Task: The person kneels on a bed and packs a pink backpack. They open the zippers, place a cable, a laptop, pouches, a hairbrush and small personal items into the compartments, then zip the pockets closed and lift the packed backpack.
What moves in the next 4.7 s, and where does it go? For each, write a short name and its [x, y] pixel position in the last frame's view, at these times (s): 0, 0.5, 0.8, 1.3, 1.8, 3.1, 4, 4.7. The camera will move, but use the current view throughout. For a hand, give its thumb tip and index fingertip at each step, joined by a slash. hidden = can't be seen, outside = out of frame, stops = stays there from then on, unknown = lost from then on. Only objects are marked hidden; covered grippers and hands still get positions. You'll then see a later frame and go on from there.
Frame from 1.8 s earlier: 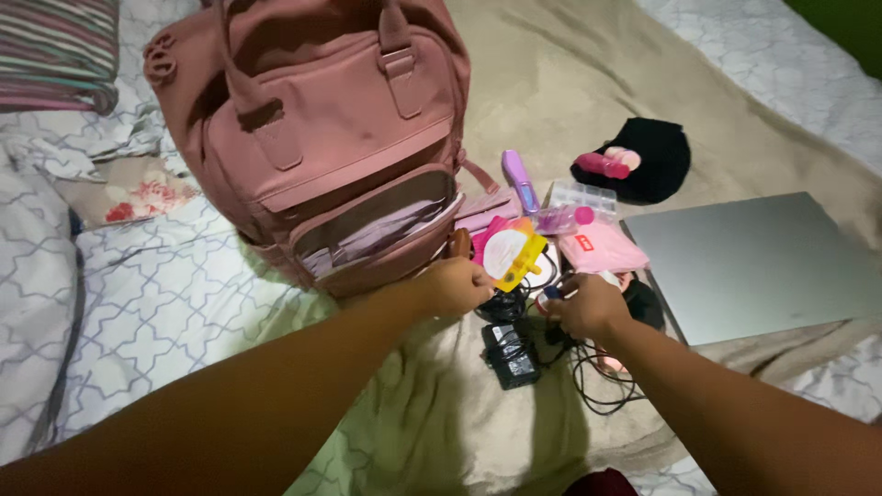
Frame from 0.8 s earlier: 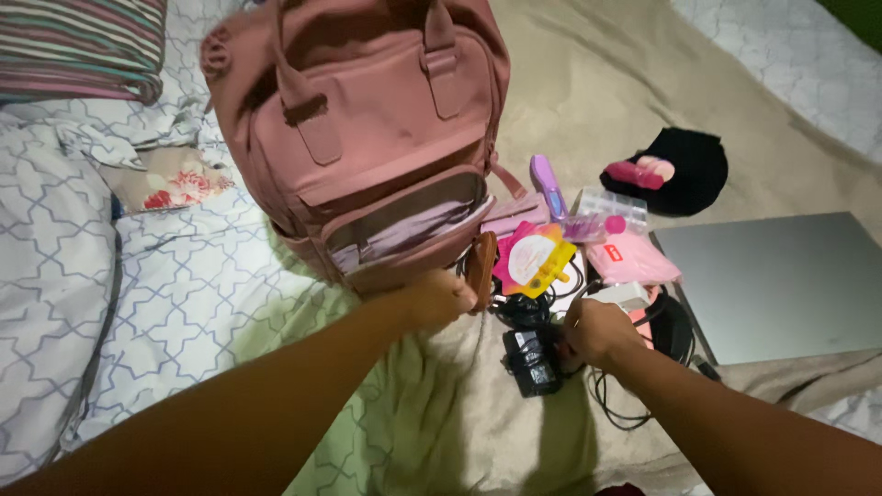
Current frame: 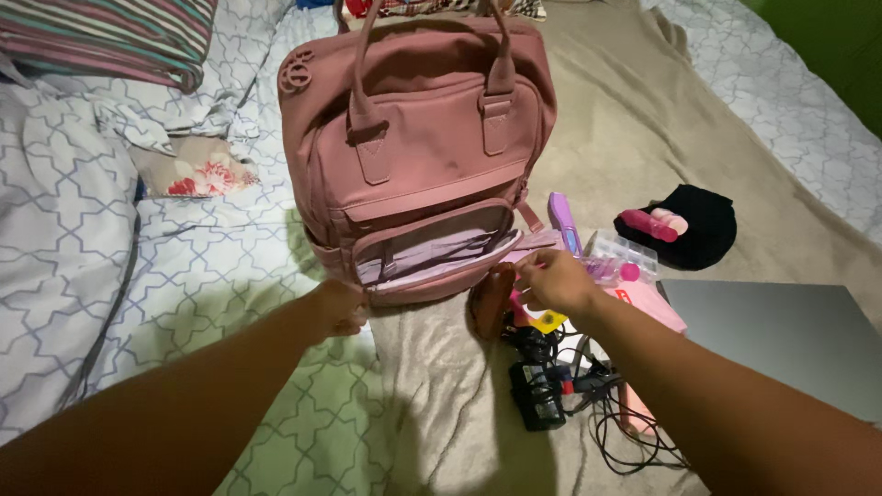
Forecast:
pink backpack: [416, 158] [416, 158] [434, 155] [437, 149] [432, 151] [435, 148] stops
left hand: [359, 293]/[361, 302] [392, 297]/[377, 278] [458, 283]/[452, 259] [479, 241]/[471, 223] [469, 245]/[473, 226] [494, 236]/[497, 214] [527, 208]/[533, 191] [523, 204]/[529, 202]
right hand: [519, 266]/[518, 275] [531, 245]/[518, 252] [529, 235]/[519, 241] [529, 244]/[519, 226] [527, 228]/[513, 233] [531, 191]/[537, 187] [543, 191]/[534, 191] [533, 214]/[531, 207]

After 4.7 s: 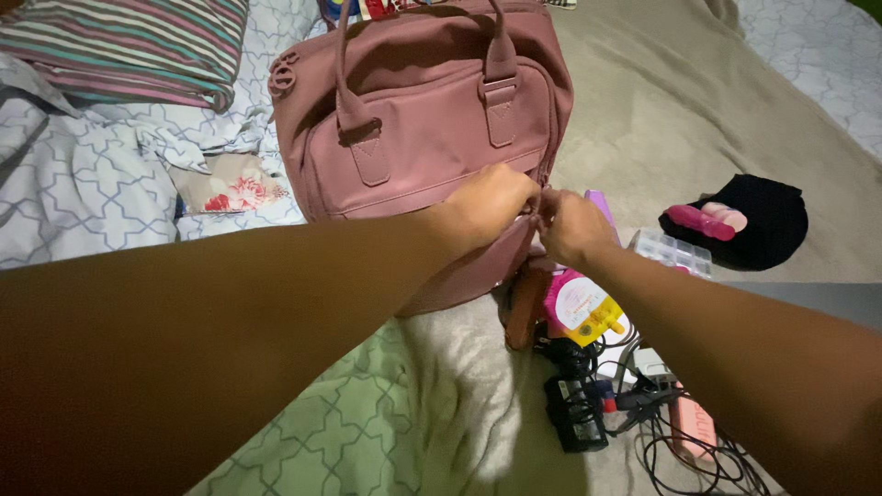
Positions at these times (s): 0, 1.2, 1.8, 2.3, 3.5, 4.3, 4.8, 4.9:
left hand: [525, 212]/[533, 210] [440, 240]/[447, 238] [422, 241]/[438, 240] [364, 259]/[387, 252] [340, 271]/[354, 262] [334, 308]/[340, 305] [344, 311]/[347, 315] [346, 309]/[347, 312]
right hand: [541, 221]/[539, 213] [518, 229]/[521, 199] [476, 242]/[470, 223] [469, 234]/[467, 225] [404, 253]/[399, 242] stops

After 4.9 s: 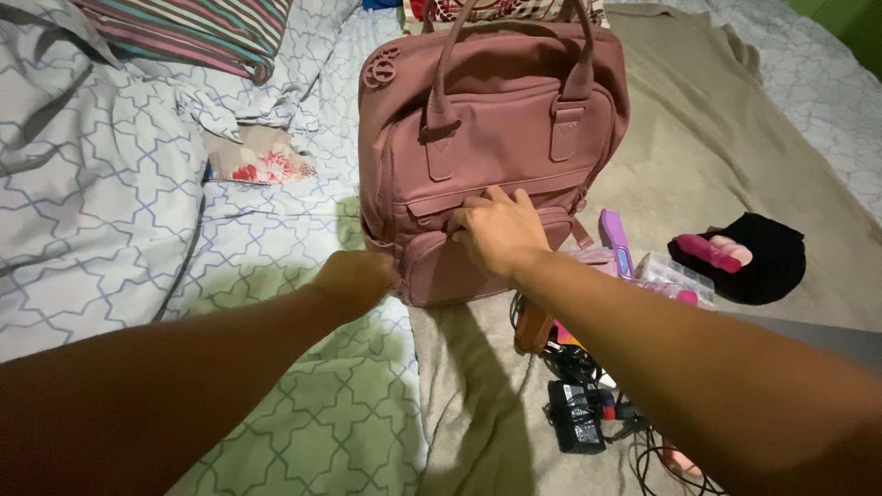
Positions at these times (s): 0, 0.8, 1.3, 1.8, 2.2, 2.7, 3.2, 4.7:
pink backpack: [487, 163] [482, 167] [481, 176] [486, 188] [474, 236] [492, 240] [451, 225] [442, 226]
left hand: [384, 285]/[384, 288] [342, 225]/[336, 226] [446, 88]/[404, 57] [445, 104]/[414, 87] [460, 77]/[424, 102] [500, 63]/[483, 88] [482, 7]/[460, 45] [390, 120]/[396, 74]
right hand: [458, 238]/[455, 228] [491, 205]/[493, 201] [554, 168]/[550, 161] [533, 154]/[537, 144] [511, 125]/[512, 125] [464, 152]/[516, 85] [481, 100]/[502, 23] [552, 180]/[570, 118]

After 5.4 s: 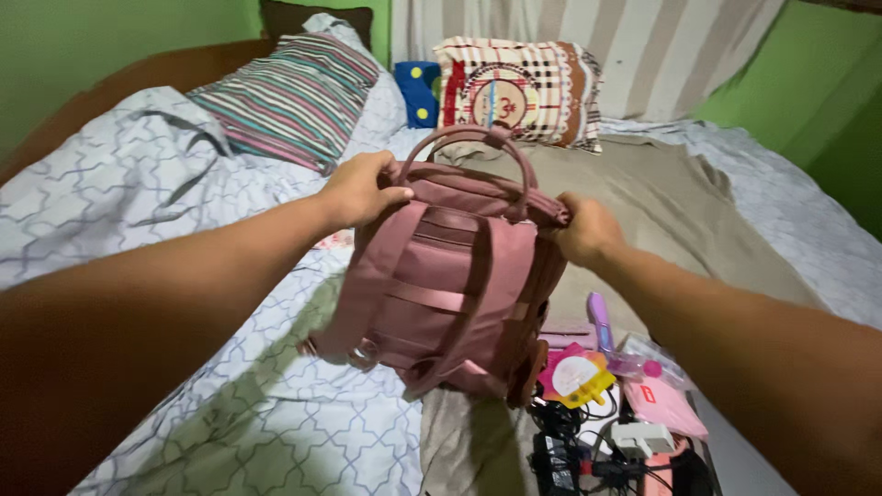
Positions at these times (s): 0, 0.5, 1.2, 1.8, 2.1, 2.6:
pink backpack: [446, 284] [438, 292] [440, 289] [446, 290] [452, 295] [456, 300]
left hand: [408, 196]/[391, 184] [400, 214]/[381, 208] [389, 238]/[380, 176] [385, 214]/[375, 176] [388, 218]/[388, 184] [401, 219]/[398, 182]
right hand: [541, 234]/[555, 211] [535, 231]/[557, 195] [468, 286]/[472, 261] [466, 283]/[480, 263] [421, 284]/[436, 285] [413, 276]/[424, 285]

